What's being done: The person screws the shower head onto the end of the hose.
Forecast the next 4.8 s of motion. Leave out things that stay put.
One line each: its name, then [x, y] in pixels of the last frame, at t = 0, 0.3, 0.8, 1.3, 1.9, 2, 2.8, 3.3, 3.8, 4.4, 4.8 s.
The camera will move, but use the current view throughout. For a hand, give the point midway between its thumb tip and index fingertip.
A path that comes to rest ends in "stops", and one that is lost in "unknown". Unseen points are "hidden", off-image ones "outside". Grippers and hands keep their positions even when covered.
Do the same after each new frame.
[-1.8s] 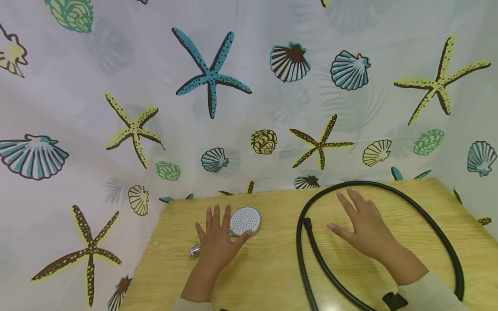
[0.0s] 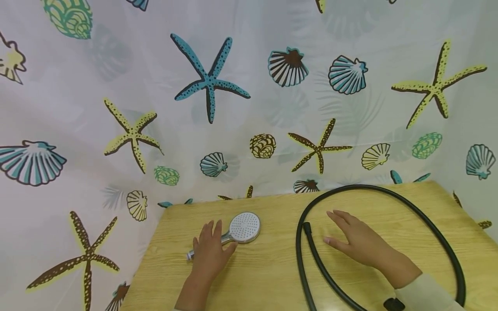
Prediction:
right hand: [305, 218] [306, 220] [305, 222] [304, 226] [304, 228] [304, 229] [303, 232] [301, 231] [300, 231] [298, 232] [295, 230]

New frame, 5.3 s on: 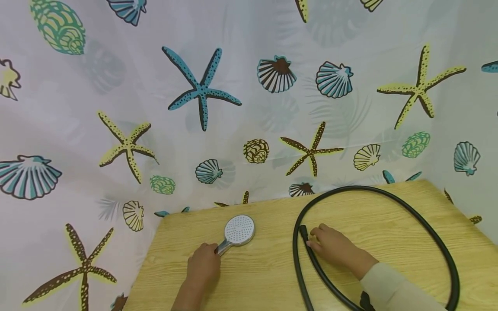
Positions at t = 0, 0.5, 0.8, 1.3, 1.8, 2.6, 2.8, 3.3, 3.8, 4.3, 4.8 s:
left hand: [207, 242] [209, 246] [210, 247] [211, 244] [213, 244] [214, 249] [215, 249] [215, 249] [217, 248] [219, 247] [222, 247]

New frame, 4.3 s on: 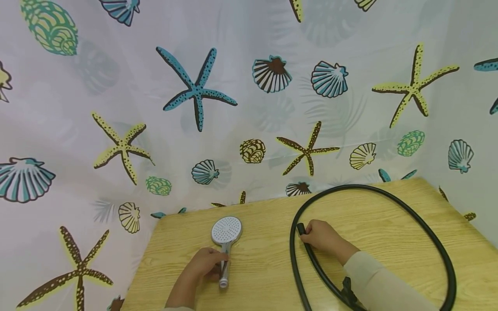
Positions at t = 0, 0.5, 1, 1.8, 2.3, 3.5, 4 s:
chrome handheld shower head: [226, 245] [227, 246] [228, 245] [229, 243] [229, 240] [227, 231] [227, 228]
left hand: [216, 248] [220, 247] [222, 245] [223, 241] [222, 238] [221, 229] [222, 226]
right hand: [286, 229] [286, 228] [284, 225] [283, 221] [282, 218] stops

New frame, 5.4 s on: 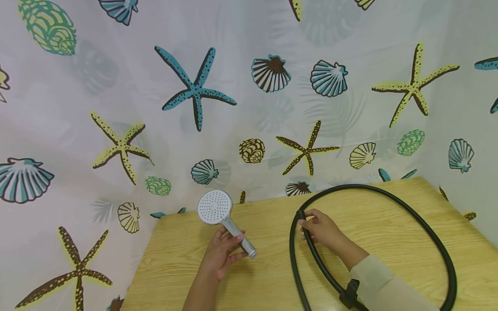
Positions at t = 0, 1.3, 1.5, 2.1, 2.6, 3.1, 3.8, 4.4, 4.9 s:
chrome handheld shower head: [227, 223] [229, 221] [229, 221] [230, 221] [230, 220] [229, 219] [231, 218] [233, 216] [234, 215]
left hand: [226, 222] [229, 221] [230, 220] [231, 221] [232, 219] [232, 217] [233, 216] stops
right hand: [282, 212] [283, 211] [284, 211] [284, 214] [282, 216] [279, 218] [277, 221] [275, 222] [274, 226]

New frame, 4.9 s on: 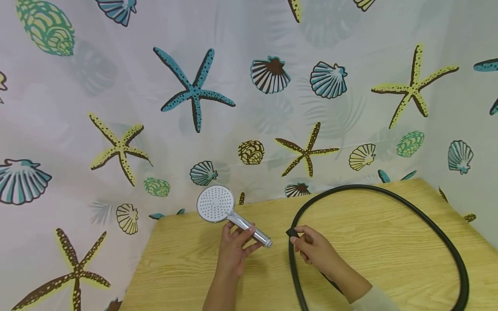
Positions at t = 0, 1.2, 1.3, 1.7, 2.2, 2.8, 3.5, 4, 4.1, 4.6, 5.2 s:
right hand: [273, 227] [269, 234] [268, 234] [267, 236] [265, 240] [262, 242] stops

